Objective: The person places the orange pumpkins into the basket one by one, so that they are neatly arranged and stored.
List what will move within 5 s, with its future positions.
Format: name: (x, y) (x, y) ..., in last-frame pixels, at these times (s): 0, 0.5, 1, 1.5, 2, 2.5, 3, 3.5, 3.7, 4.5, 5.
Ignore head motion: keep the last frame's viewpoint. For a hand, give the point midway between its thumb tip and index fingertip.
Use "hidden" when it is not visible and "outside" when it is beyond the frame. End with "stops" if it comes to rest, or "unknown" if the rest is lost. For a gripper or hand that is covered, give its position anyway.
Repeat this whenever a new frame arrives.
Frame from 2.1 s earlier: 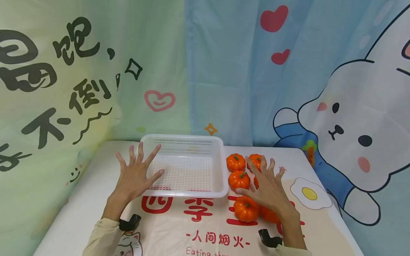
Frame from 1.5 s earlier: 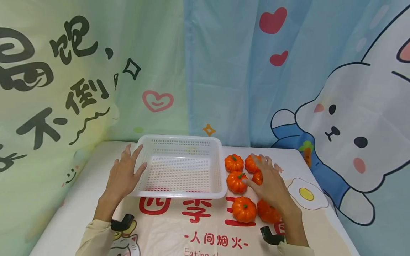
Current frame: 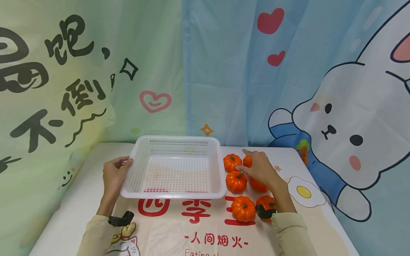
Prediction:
right hand: (244, 158) (241, 158) (238, 158) (236, 159) (236, 158) (235, 159) (235, 159) (235, 159) (235, 159) (236, 157) (237, 156)

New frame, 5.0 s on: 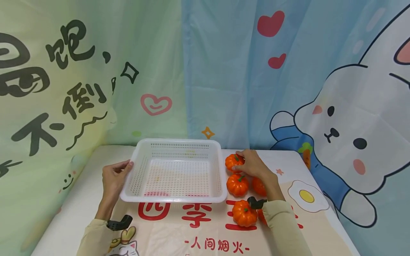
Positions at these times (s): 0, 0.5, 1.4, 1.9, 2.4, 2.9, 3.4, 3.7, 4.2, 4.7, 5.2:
small orange pumpkin: (234, 163) (236, 163) (238, 163) (238, 162) (235, 162) (231, 163) (227, 163) (225, 164) (222, 163) (217, 164) (212, 164)
right hand: (238, 159) (239, 159) (240, 160) (240, 159) (237, 160) (233, 160) (229, 161) (227, 161) (225, 160) (220, 161) (214, 161)

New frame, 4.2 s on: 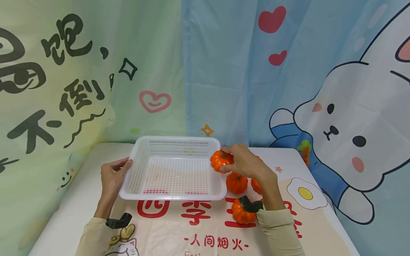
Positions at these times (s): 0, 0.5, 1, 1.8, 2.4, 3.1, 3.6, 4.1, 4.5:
small orange pumpkin: (222, 161) (217, 162) (211, 162) (201, 167) (196, 170) (188, 174) (184, 176) (178, 179) (172, 181)
right hand: (225, 158) (220, 159) (214, 159) (204, 165) (199, 168) (191, 171) (188, 173) (182, 175) (177, 177)

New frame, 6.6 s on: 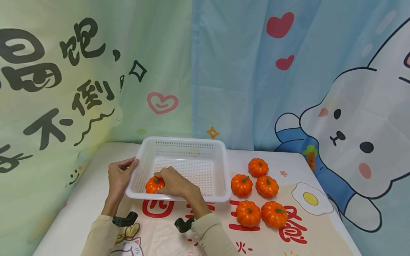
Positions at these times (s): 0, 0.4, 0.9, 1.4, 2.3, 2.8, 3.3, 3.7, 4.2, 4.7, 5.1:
right hand: (161, 183) (160, 184) (159, 183) (160, 182) (171, 171) (183, 166) (193, 163) (200, 161) (209, 158) (220, 155) (231, 156)

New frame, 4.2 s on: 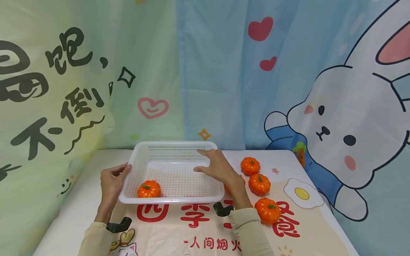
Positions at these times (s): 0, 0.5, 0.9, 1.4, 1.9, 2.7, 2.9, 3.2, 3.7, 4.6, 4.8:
right hand: (201, 159) (211, 156) (222, 156) (235, 157) (244, 158) (250, 159) (251, 160) (251, 160) (252, 160) stops

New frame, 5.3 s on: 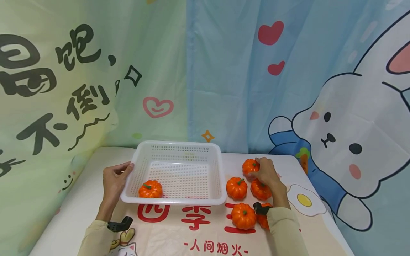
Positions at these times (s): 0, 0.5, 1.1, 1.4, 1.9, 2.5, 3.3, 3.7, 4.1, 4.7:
small orange pumpkin: (252, 169) (251, 166) (251, 165) (250, 164) (250, 164) (249, 162) (245, 160) (240, 159) (236, 158) (230, 160)
right hand: (255, 165) (254, 163) (255, 162) (254, 162) (253, 161) (253, 159) (247, 158) (243, 156) (239, 155) (234, 156)

